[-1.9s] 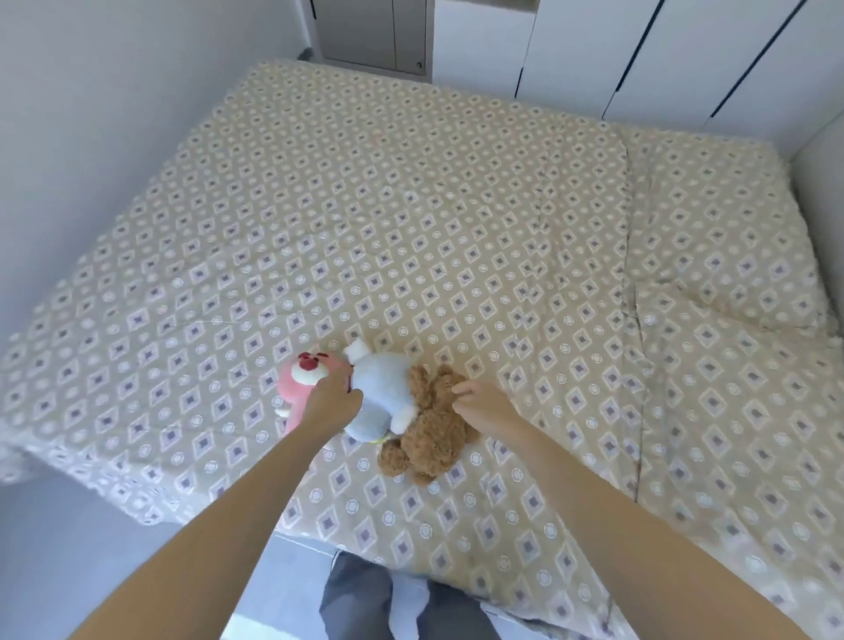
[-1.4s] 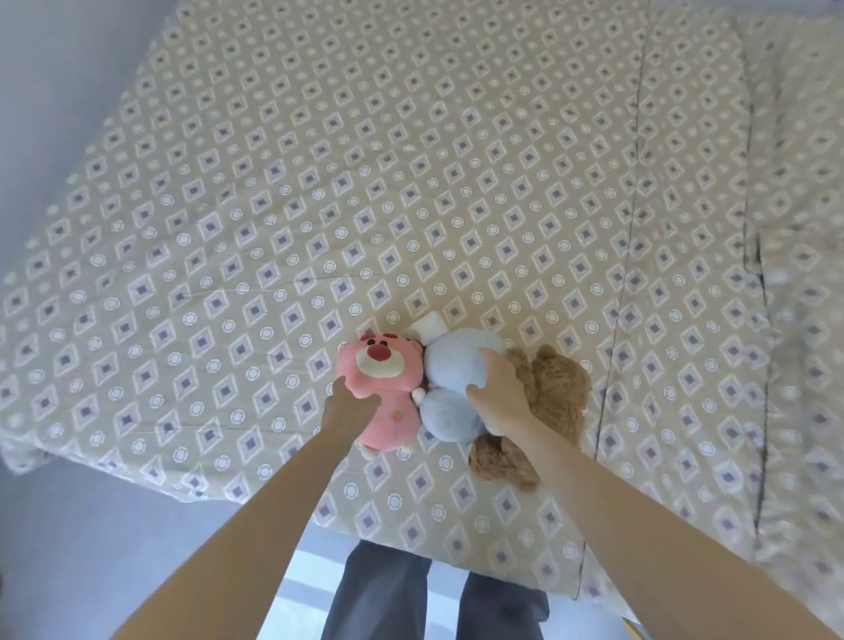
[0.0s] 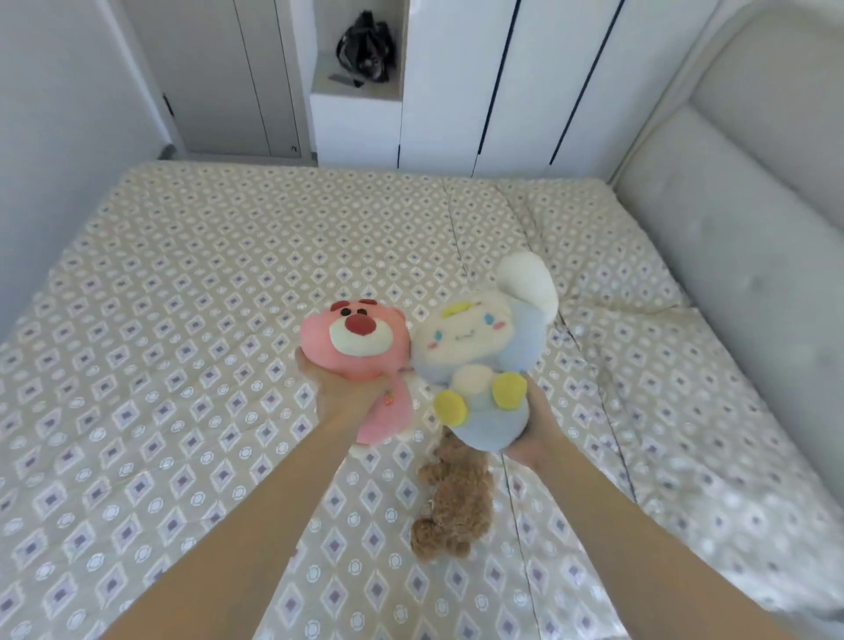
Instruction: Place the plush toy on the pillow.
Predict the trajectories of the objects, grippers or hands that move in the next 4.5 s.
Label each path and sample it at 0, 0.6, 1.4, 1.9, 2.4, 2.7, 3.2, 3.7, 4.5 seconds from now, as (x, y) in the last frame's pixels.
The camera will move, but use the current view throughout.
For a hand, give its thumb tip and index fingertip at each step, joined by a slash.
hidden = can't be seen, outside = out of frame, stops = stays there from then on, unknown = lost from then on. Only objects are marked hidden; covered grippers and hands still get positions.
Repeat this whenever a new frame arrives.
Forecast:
pink bear plush: (361, 362) (612, 368) outside outside outside outside (803, 361) (802, 356) (797, 354)
blue and white plush: (481, 359) (776, 414) outside outside outside outside (815, 437) (832, 427) (834, 422)
left hand: (383, 382)/(298, 350) (673, 391)/(647, 398) outside/(809, 380) outside/(804, 296) outside/(836, 295) outside/(819, 319) (835, 376)/(785, 328) (838, 373)/(788, 322) (839, 368)/(785, 319)
right hand: (508, 360)/(472, 362) (808, 496)/(752, 395) outside outside outside outside outside outside outside

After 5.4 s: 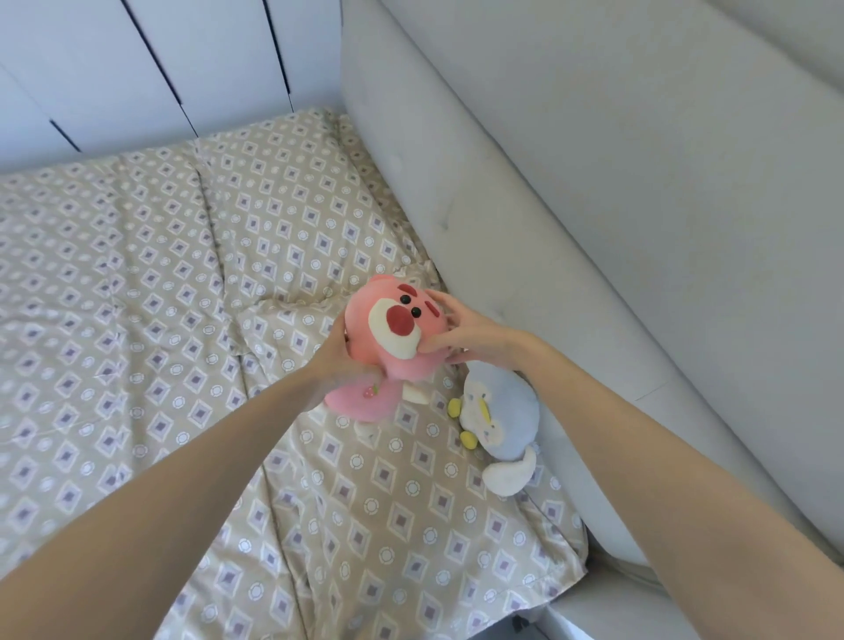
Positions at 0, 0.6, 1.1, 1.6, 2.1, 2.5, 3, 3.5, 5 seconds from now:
pink bear plush: (386, 343) (409, 256) (403, 241) (402, 253) stops
left hand: (387, 375)/(356, 307) (359, 287)/(346, 252) (344, 264)/(337, 243) (338, 286)/(332, 265) (309, 281)/(305, 266) (145, 411)/(149, 381) outside outside outside
right hand: (415, 352)/(416, 295) (416, 245)/(446, 232) (405, 244)/(424, 223) (415, 260)/(425, 232) (377, 267)/(375, 252) (265, 367)/(255, 346) outside outside outside

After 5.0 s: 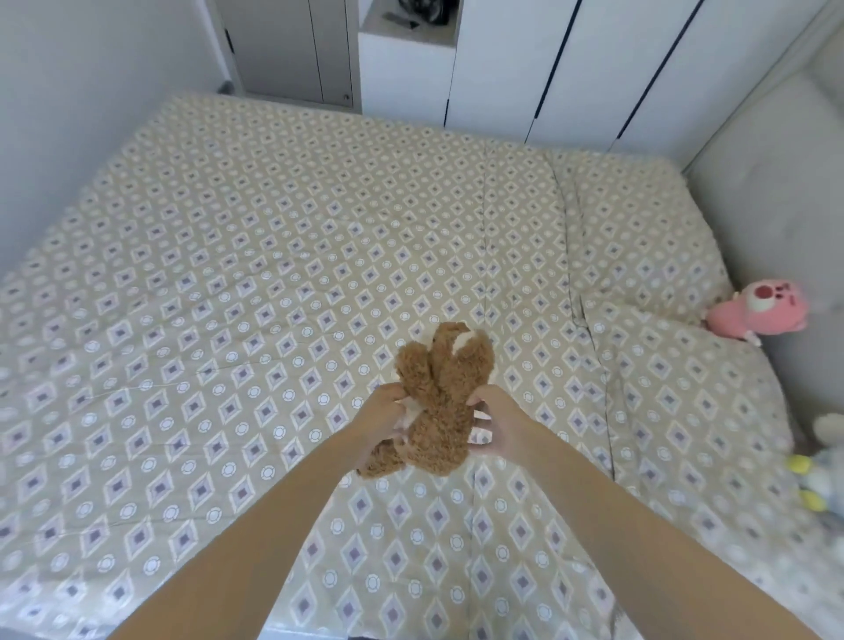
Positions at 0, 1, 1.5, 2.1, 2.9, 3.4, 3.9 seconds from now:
brown furry plush: (437, 402) outside outside outside outside outside (843, 383)
left hand: (396, 414)/(417, 400) outside outside outside outside/(837, 310) (827, 341)/(817, 333) (813, 344)/(805, 335)
right hand: (468, 408)/(465, 397) outside outside outside outside outside outside

